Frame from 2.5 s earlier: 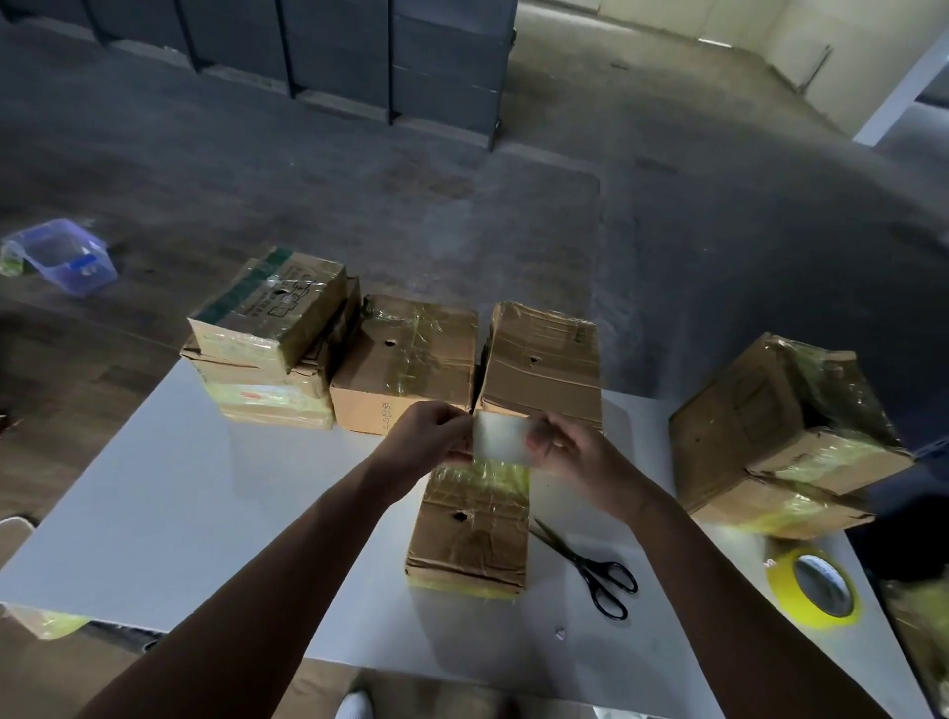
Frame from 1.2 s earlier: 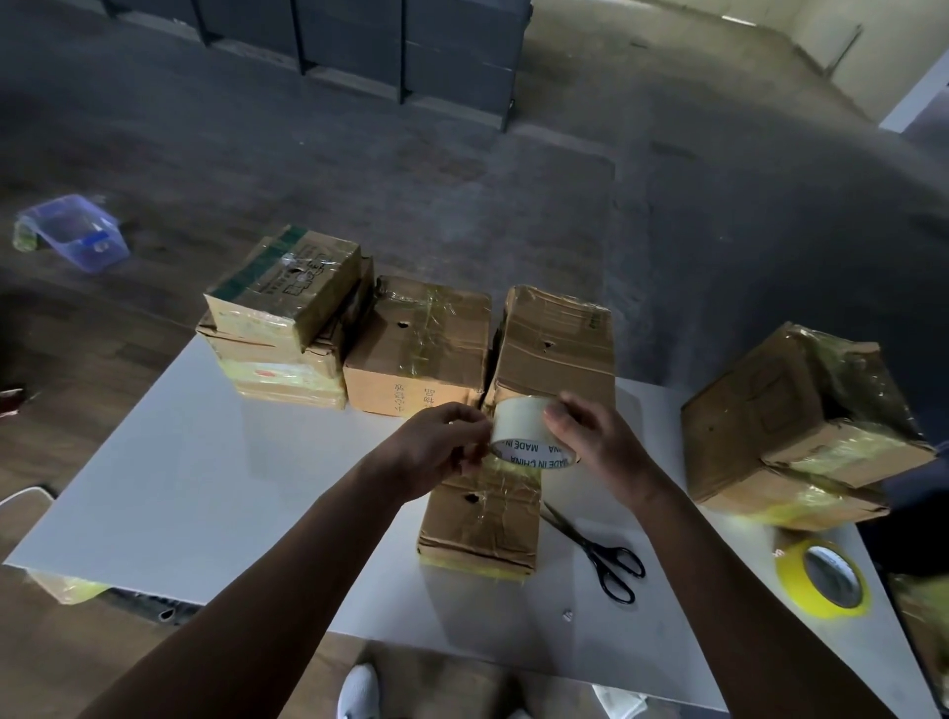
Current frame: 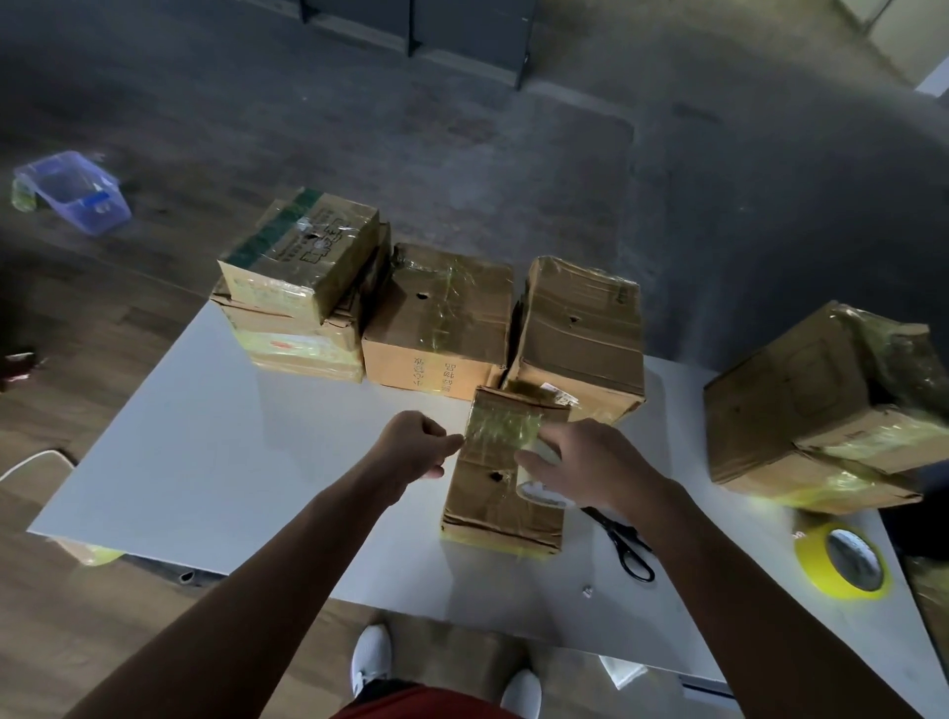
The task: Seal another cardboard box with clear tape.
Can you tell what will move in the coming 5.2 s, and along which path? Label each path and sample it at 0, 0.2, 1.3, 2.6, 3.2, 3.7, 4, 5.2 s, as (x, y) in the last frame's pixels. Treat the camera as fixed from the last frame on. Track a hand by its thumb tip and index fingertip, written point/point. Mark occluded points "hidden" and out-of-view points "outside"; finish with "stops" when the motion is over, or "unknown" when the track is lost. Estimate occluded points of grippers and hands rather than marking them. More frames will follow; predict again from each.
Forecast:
clear tape roll: (543, 474) (534, 481) (511, 480) (597, 487) (587, 521) (580, 514) (537, 476) (462, 455)
small taped cardboard box: (501, 474) (501, 474) (502, 473) (524, 473) (526, 472) (518, 470) (480, 458) (428, 450)
left hand: (455, 438)/(442, 445) (452, 446)/(431, 441) (448, 474)/(453, 485) (496, 468)/(473, 440) (514, 471)/(472, 435) (542, 482)/(463, 430) (474, 458)/(420, 432) (390, 422)/(392, 446)
right hand: (517, 449)/(547, 458) (513, 456)/(535, 461) (507, 444)/(532, 466) (586, 458)/(623, 481) (572, 481)/(602, 507) (565, 474)/(601, 498) (519, 437)/(554, 464) (446, 418)/(472, 445)

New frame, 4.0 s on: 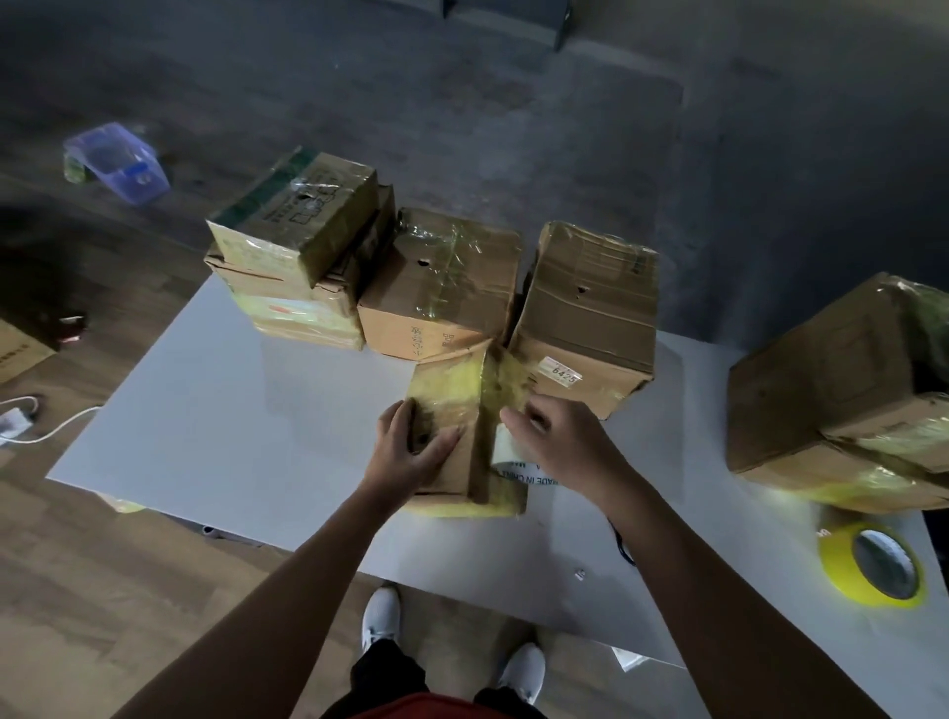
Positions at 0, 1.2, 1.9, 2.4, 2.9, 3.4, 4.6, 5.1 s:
clear tape roll: (522, 452) (445, 426) (500, 475) (497, 467) (453, 457) (433, 448) (514, 498) (504, 501)
small taped cardboard box: (466, 430) (413, 420) (423, 423) (450, 444) (437, 441) (429, 444) (441, 447) (432, 441)
left hand: (459, 430)/(414, 402) (380, 390)/(384, 414) (404, 394)/(381, 416) (410, 415)/(393, 449) (432, 412)/(416, 414) (384, 416)/(389, 442) (427, 431)/(385, 392) (495, 473)/(450, 416)
right hand: (505, 410)/(541, 440) (429, 387)/(455, 415) (492, 439)/(527, 463) (486, 431)/(527, 449) (444, 413)/(472, 442) (429, 424)/(453, 444) (499, 478)/(533, 491) (490, 477)/(520, 497)

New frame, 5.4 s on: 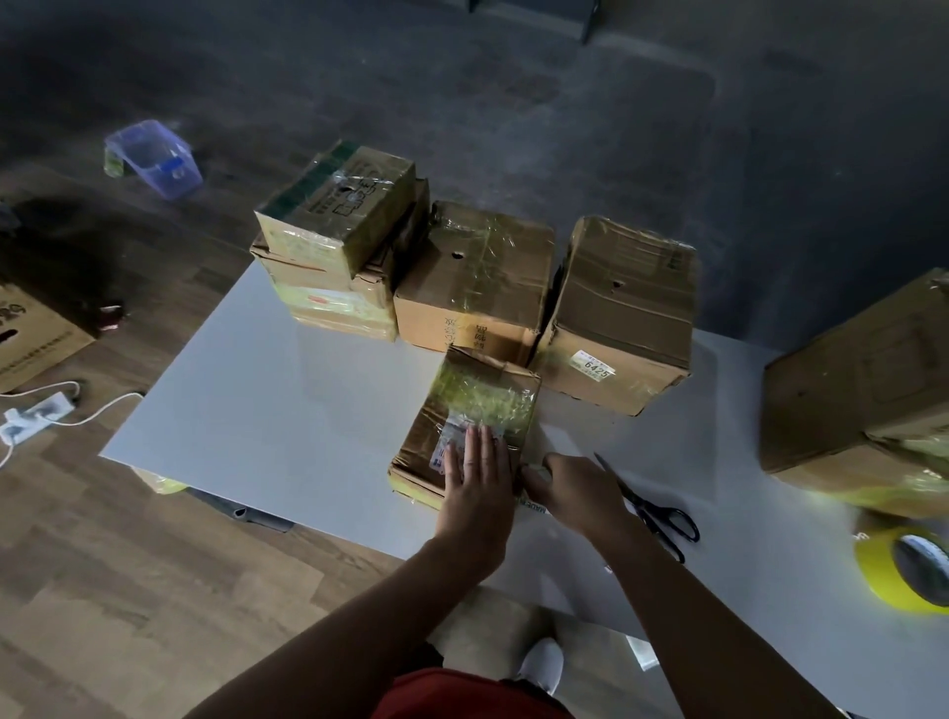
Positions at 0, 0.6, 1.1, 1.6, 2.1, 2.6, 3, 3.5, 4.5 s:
clear tape roll: (535, 485) (535, 487) (514, 433) (516, 463) (529, 482) (543, 480) (551, 450) (540, 487) (540, 487)
small taped cardboard box: (467, 428) (466, 429) (473, 419) (472, 408) (473, 412) (474, 429) (486, 440) (479, 411) (465, 398)
black scissors: (649, 511) (649, 511) (649, 511) (649, 511) (649, 511) (649, 511) (649, 511) (649, 511) (631, 522)
left hand: (505, 500)/(496, 431) (501, 508)/(502, 444) (481, 469)/(475, 412) (490, 455)/(453, 395) (497, 482)/(449, 404) (500, 492)/(452, 415) (482, 448)/(444, 403) (499, 507)/(471, 429) (469, 469)/(472, 399)
right hand: (519, 463)/(542, 475) (521, 466)/(543, 482) (511, 407)/(535, 433) (505, 431)/(546, 450) (527, 442)/(545, 470) (535, 426)/(551, 461) (560, 412)/(558, 416) (566, 477)/(560, 470) (622, 533)/(613, 515)

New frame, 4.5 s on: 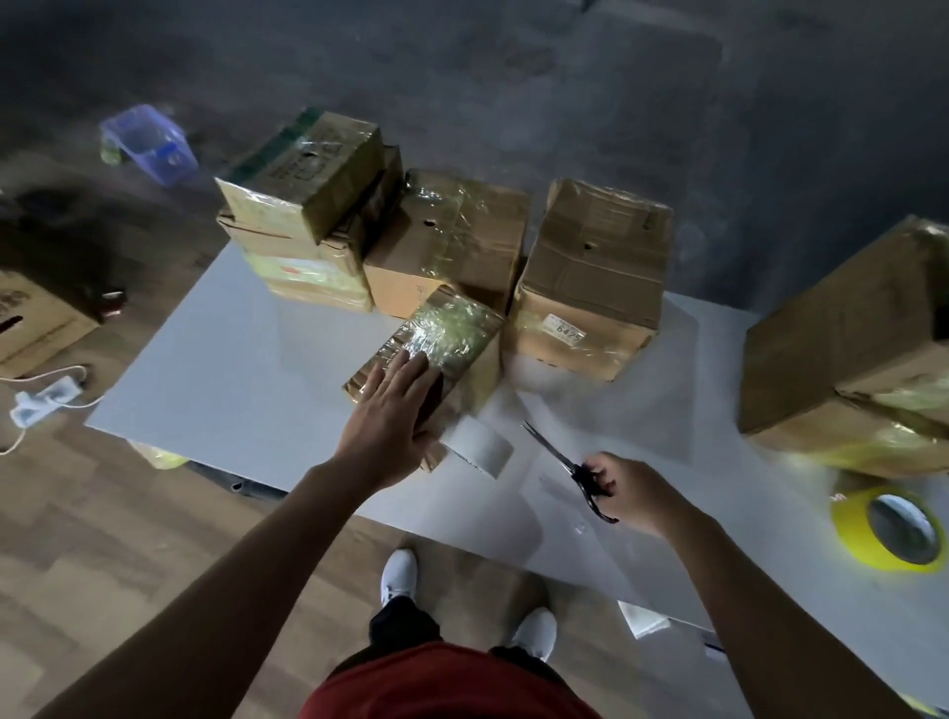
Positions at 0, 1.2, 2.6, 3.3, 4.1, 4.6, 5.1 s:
clear tape roll: (477, 446) (436, 461) (428, 460) (510, 436) (614, 423) (590, 432) (605, 431)
black scissors: (577, 473) (463, 413) (481, 403) (563, 457) stops
left hand: (434, 431)/(436, 362) (435, 458)/(404, 445) (426, 454)/(394, 415) (488, 404)/(495, 430) (547, 418)/(553, 403) (435, 394)/(434, 368) (422, 424)/(437, 365)
right hand: (592, 495)/(583, 478) (502, 436)/(490, 415) (512, 441)/(503, 408) (575, 456)/(578, 441) (645, 445)/(633, 452) (605, 406)/(610, 418) (478, 373)/(489, 396)

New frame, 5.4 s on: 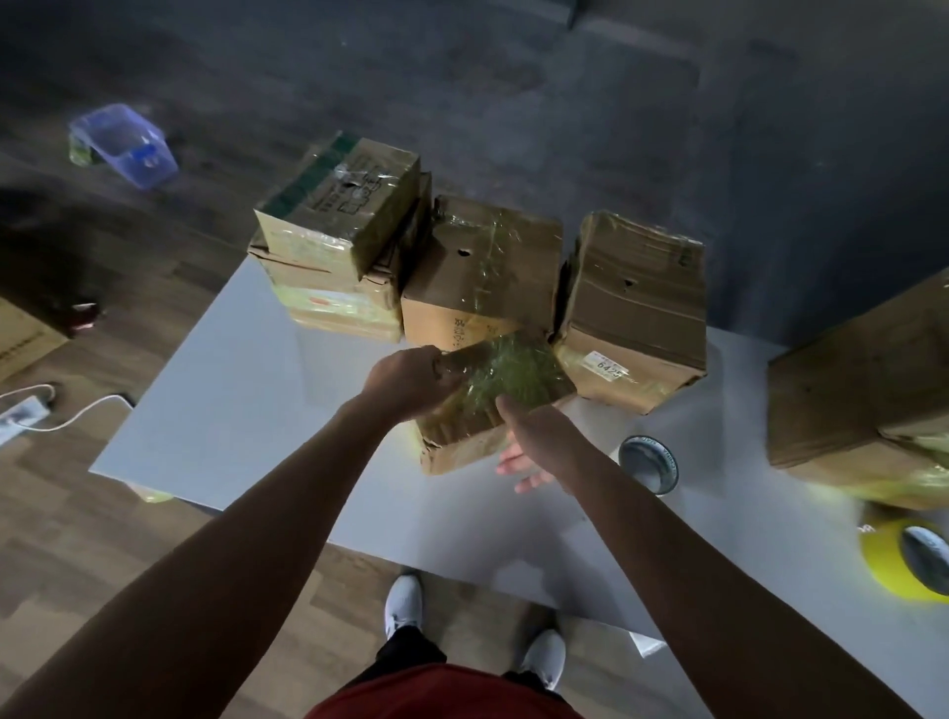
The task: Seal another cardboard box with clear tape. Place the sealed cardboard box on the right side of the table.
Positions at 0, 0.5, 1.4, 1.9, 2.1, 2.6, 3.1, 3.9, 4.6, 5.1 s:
small taped cardboard box: (488, 399) (501, 426) (686, 308) (731, 324) (727, 303) (697, 279) (827, 304) (792, 357) (781, 381) (781, 381)
left hand: (462, 375)/(439, 371) (499, 419)/(472, 458) (621, 346)/(632, 371) (759, 367)/(721, 339) (736, 356)/(696, 304) (680, 299)/(685, 301) (783, 287)/(793, 311) (789, 362)/(775, 362) (740, 312)/(729, 337) (581, 296)/(577, 284)
right hand: (499, 397)/(503, 432) (504, 411)/(520, 443) (801, 341)/(747, 333) (778, 332)/(809, 342) (740, 325)/(791, 311) (797, 271)/(781, 274) (868, 312)/(887, 321) (840, 364)/(856, 360) (722, 333)/(727, 330) (699, 356)/(703, 372)

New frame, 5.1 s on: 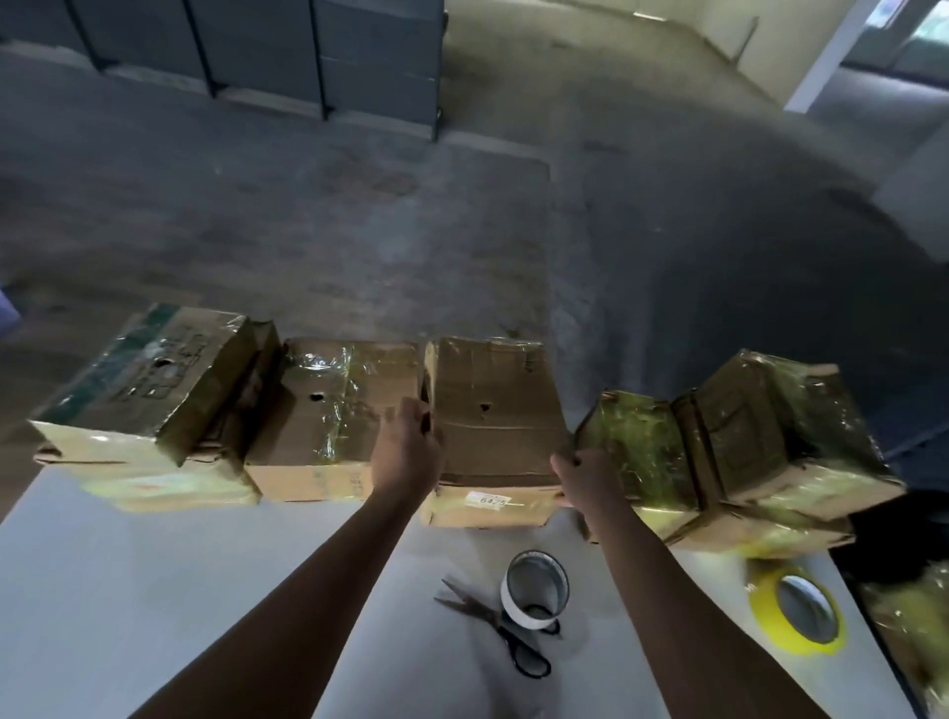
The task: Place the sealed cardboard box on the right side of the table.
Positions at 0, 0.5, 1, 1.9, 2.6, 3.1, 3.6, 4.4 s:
clear tape roll: (534, 589) (534, 589) (571, 604) (642, 622) stops
black scissors: (503, 627) (503, 627) (503, 627) (510, 629) (548, 628) hidden hidden (569, 636)
creased brown cardboard box with white label: (494, 430) (504, 397) (469, 535) (403, 642) (448, 626) (455, 606) (451, 637) (442, 624)
left hand: (428, 431)/(423, 418) (470, 412)/(452, 407) (450, 573)/(423, 568) (356, 680)/(349, 680) (398, 658)/(386, 652) (424, 614)/(382, 615) (358, 641)/(407, 627) (376, 618)/(356, 582)
right hand: (554, 463)/(559, 481) (602, 491)/(589, 504) (580, 624)/(577, 610) (515, 647)/(523, 625) (545, 635)/(556, 623) (498, 615)/(530, 575) (538, 567)/(493, 582) (526, 606)/(520, 590)

